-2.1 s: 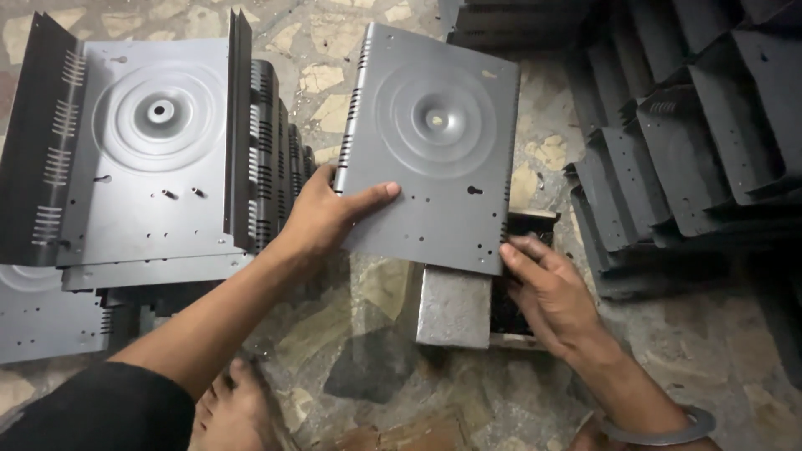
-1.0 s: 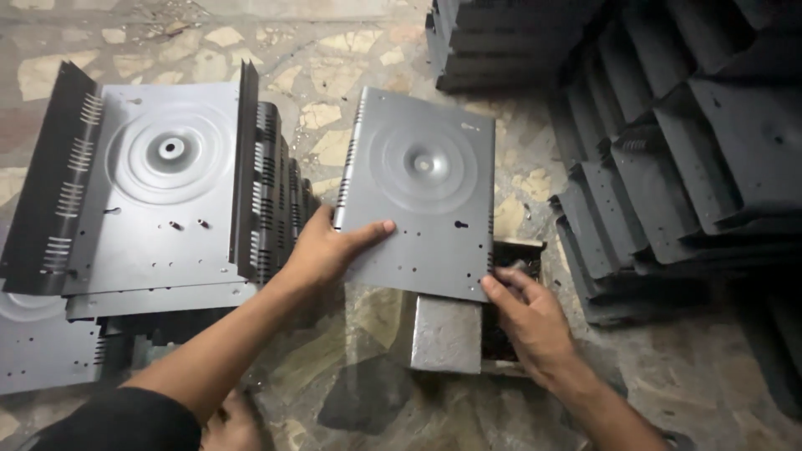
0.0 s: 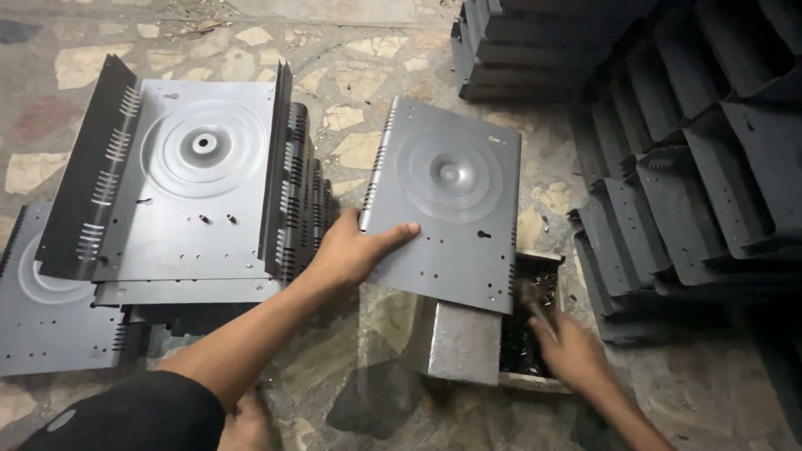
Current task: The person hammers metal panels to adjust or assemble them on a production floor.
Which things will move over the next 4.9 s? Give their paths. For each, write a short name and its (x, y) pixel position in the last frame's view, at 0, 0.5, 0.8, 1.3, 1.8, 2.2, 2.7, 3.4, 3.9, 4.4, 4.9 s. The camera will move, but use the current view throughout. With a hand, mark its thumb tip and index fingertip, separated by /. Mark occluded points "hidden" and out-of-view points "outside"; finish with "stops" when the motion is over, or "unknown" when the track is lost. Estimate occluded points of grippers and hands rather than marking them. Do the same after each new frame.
grey vented metal panel: (444, 200) (443, 201) (439, 200) (445, 202) (452, 196) (451, 198) (444, 207) (452, 214) (365, 148) (168, 166) (186, 183)
hammer: (541, 316) (590, 314) (758, 238) (593, 336) (556, 336) (642, 326) (548, 310) (535, 288) (534, 319) stops
left hand: (412, 229)/(373, 224) (412, 228)/(370, 226) (411, 229)/(364, 222) (416, 230)/(371, 224) (421, 228)/(369, 216) (417, 226)/(372, 214) (410, 230)/(396, 227) (407, 222)/(401, 235) (274, 151)/(260, 140) (79, 190)/(39, 189) (114, 207)/(107, 213)
right hand: (537, 320)/(548, 327) (567, 365)/(575, 361) (579, 376)/(587, 377) (578, 387)/(598, 391) (634, 362)/(635, 384) (588, 373)/(598, 380) (549, 331)/(571, 329) (529, 306)/(519, 298) (480, 165)/(449, 178) (232, 200)/(254, 172) (259, 249)/(300, 200)

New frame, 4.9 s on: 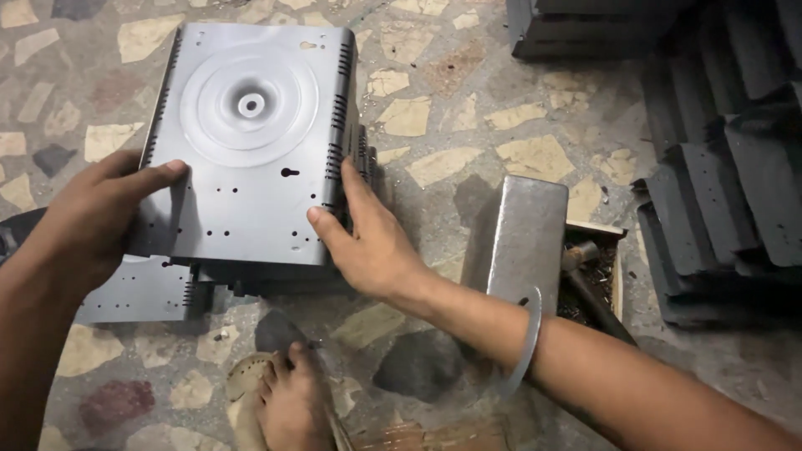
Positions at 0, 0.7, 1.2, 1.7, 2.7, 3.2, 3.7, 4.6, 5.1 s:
grey vented metal panel: (246, 140) (285, 142) stops
grey vented metal panel: (772, 185) (772, 185) (772, 185) (772, 185) (772, 185) (772, 185) (772, 185) (772, 185) outside
small metal pin: hidden hidden hidden hidden (579, 238) (542, 246) (547, 245) (555, 250) (555, 250)
small metal pin: hidden hidden hidden (588, 265) (583, 233) (576, 252) (571, 251) (584, 259) (584, 259)
left hand: (178, 165)/(172, 172) (547, 163)/(538, 127) (555, 189)/(548, 159) (562, 233)/(567, 206) (555, 238)/(548, 218) (528, 251)/(518, 230) (521, 245)/(518, 237) (531, 259)/(534, 201) (610, 221)/(570, 158)
right hand: (317, 209)/(355, 160) (570, 304)/(571, 298) (571, 311)/(570, 301) (599, 269)/(580, 261) (580, 242)/(567, 227) (565, 258)/(562, 244) (558, 258)/(557, 236) (790, 177)/outside (707, 425)/(712, 447)

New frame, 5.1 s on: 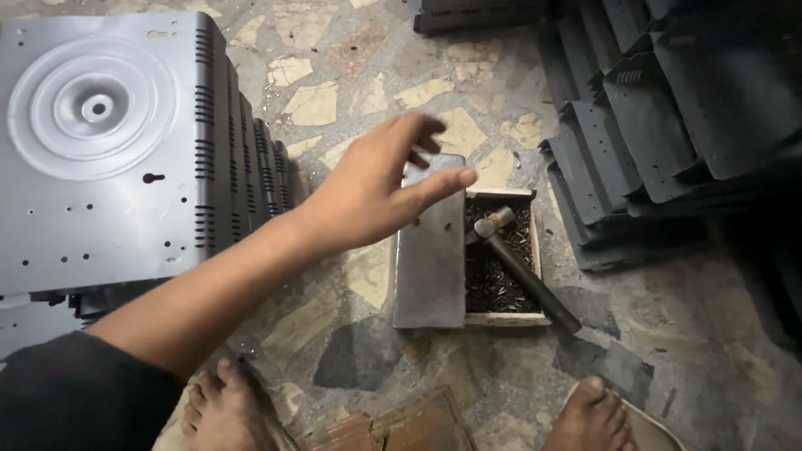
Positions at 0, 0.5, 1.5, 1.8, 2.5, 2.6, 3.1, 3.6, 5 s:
grey vented metal panel: (746, 28) (575, 25) (442, 172) (442, 171) (441, 174) (440, 174) (437, 173) (435, 177) (431, 179)
hammer: (520, 269) (520, 269) hidden hidden hidden hidden hidden hidden (614, 167)
left hand: (469, 185)/(435, 129) (455, 86)/(428, 12) (404, 186)/(380, 202) (405, 183)/(385, 204) (404, 184)/(389, 208) (404, 185)/(387, 209) (400, 184)/(386, 205) (399, 185)/(391, 210) (397, 182)/(380, 218)
right hand: (611, 357)/(618, 376) (598, 374)/(590, 399) (520, 232)/(499, 244) (521, 231)/(500, 243) (520, 232)/(501, 245) (519, 232)/(501, 244) (517, 230)/(499, 238) (518, 231)/(500, 244) (541, 346)/(550, 345)

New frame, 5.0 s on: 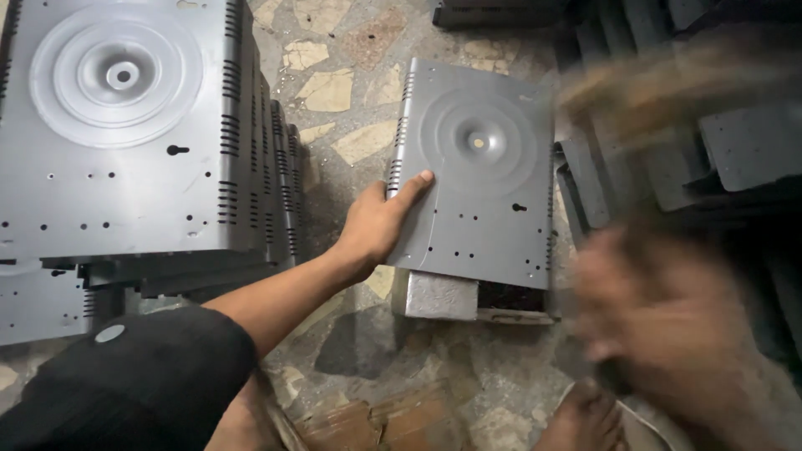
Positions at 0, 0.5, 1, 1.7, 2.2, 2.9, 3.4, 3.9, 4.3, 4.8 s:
grey vented metal panel: (476, 173) (475, 177) (479, 174) (478, 179) (476, 176) (427, 129) stops
hammer: (645, 175) (550, 254) (527, 259) (572, 224) (564, 242) (512, 225) stops
small metal pin: hidden hidden hidden hidden hidden hidden (494, 243) (477, 245) (477, 247) hidden
left hand: (424, 175)/(399, 210) (427, 182)/(402, 212) (429, 177)/(404, 207) (429, 176)/(402, 209) (424, 175)/(397, 207) (376, 135)/(372, 166) (378, 136)/(373, 167) (379, 137)/(372, 168) (380, 138)/(373, 169) (370, 138)/(364, 170)
right hand: (548, 347)/(557, 347) (571, 311)/(583, 319) (600, 340)/(610, 361) (547, 305)/(561, 308) (533, 293)/(539, 308) (496, 288)/(484, 269) (499, 254)/(501, 244) (482, 254)/(481, 243) (506, 237)/(506, 217) (515, 226)/(506, 208)

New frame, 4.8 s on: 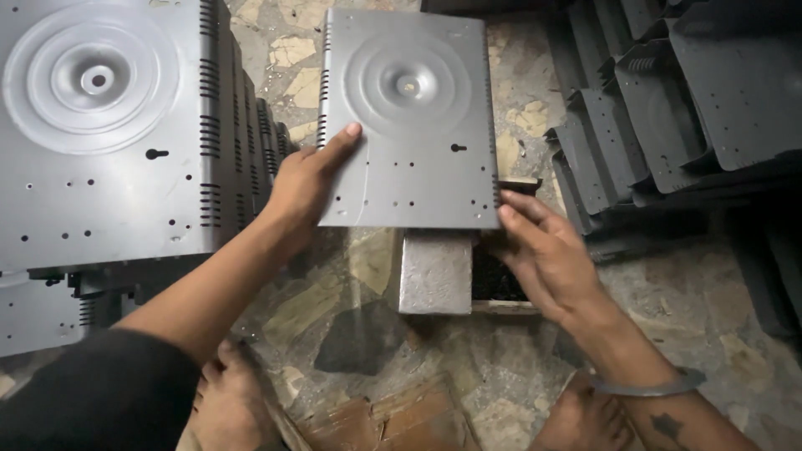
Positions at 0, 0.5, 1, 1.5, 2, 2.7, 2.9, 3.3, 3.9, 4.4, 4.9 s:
grey vented metal panel: (407, 120) (401, 133) (399, 131) (399, 130) (400, 132) (398, 134) (397, 132) (401, 134) (404, 136) (291, 56) (50, 102)
hammer: (504, 212) (504, 212) (504, 212) (504, 212) (512, 235) (548, 260) (698, 174) (597, 256) (528, 295) (544, 250) (505, 250)
left hand: (353, 130)/(352, 164) (346, 146)/(344, 166) (345, 148)/(337, 167) (347, 147)/(344, 166) (351, 149)/(344, 168) (349, 154)/(343, 178) (348, 150)/(341, 173) (350, 152)/(346, 173) (351, 155)/(347, 172) (263, 331)/(252, 311) (221, 255)/(202, 243)
right hand: (506, 213)/(497, 195) (491, 238)/(486, 217) (488, 239)/(484, 216) (488, 237)/(482, 216) (497, 241)/(501, 218) (528, 316)/(540, 321) (539, 335)/(549, 349) (560, 358)/(578, 358) (518, 332)/(537, 341) (538, 275)/(560, 275) (512, 272)/(519, 253)

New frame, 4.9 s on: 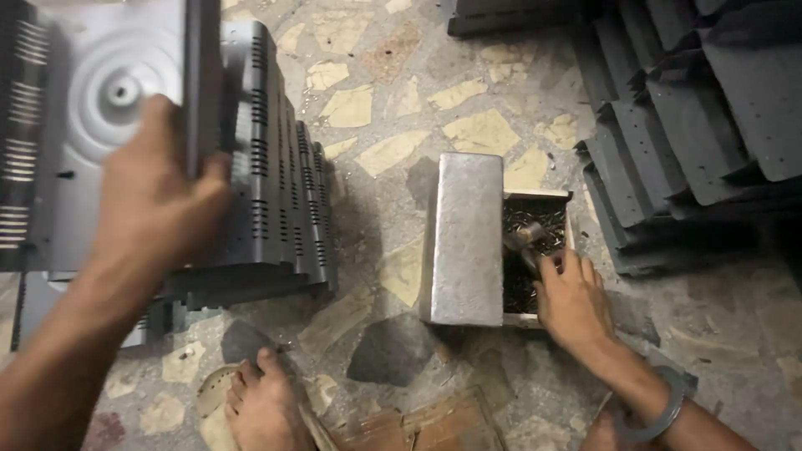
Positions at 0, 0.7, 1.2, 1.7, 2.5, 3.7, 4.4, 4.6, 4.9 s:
grey vented metal panel: (107, 125) (144, 135) stops
hammer: (536, 261) (561, 278) stops
small metal pin: hidden hidden hidden (470, 210) (456, 208) stops
left hand: (255, 266)/(238, 255) (289, 123)/(210, 29) (459, 236)/(459, 197) (465, 215)/(464, 204) (445, 210)/(450, 210) (445, 214)/(446, 210) (439, 221)/(444, 201) (458, 217)/(437, 162) (486, 198)/(452, 149)
right hand: (537, 285)/(544, 265) (507, 292)/(501, 294) (526, 270)/(530, 251) (487, 211)/(479, 214) (479, 210)/(486, 207) (483, 222)/(481, 208) (550, 178)/(557, 161) (656, 133)/(710, 101) (706, 133)/(733, 126)

